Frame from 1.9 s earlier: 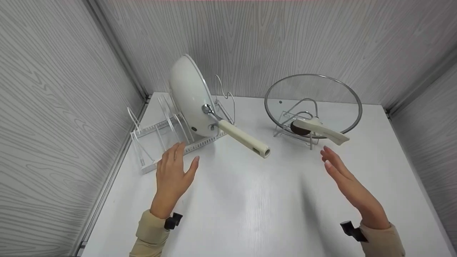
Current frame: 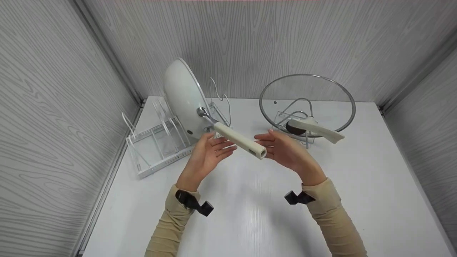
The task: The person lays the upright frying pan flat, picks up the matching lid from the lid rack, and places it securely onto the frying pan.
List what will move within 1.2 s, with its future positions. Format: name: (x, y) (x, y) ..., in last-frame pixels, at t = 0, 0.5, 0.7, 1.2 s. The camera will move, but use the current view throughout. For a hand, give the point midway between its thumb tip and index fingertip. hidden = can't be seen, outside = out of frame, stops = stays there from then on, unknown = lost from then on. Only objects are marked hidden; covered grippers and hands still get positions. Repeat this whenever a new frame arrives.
left hand: (219, 132) (220, 122) (220, 120) (226, 117)
right hand: (258, 132) (242, 134) (238, 135) (234, 144)

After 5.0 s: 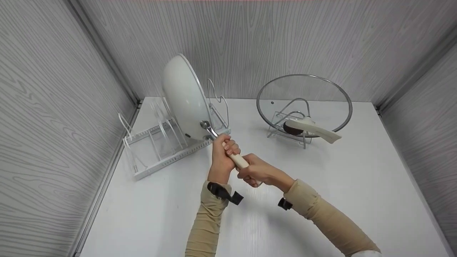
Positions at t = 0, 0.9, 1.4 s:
cream frying pan with dark interior: (186, 97) (184, 91) (183, 86)

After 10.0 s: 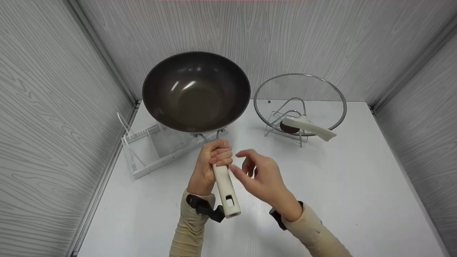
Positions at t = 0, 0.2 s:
right hand: (231, 159) (240, 133)

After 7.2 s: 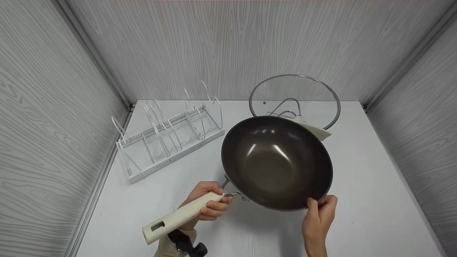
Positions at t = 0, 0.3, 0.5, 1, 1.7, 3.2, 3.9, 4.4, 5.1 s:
cream frying pan with dark interior: (276, 163) (276, 169) (276, 170) (274, 172) (275, 175) (271, 180) (267, 180) (264, 179) (262, 179)
left hand: (220, 193) (221, 198) (221, 199) (223, 196) (226, 194) (216, 193) (206, 191) (200, 188) (196, 185)
right hand: (312, 197) (312, 201) (312, 203) (308, 202) (307, 203) (295, 212) (284, 218) (277, 219) (273, 221)

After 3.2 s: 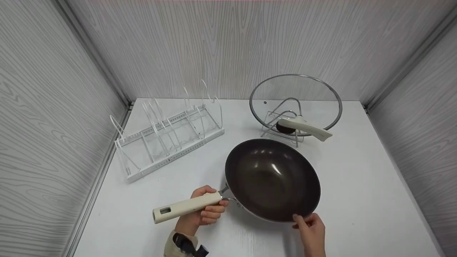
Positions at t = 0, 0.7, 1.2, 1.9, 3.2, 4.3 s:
cream frying pan with dark interior: (271, 181) (267, 181) (264, 180) stops
left hand: (215, 194) (206, 192) (200, 189) (195, 186) (201, 187) (223, 187)
right hand: (295, 213) (284, 219) (277, 220) (272, 222) (286, 216) (308, 197)

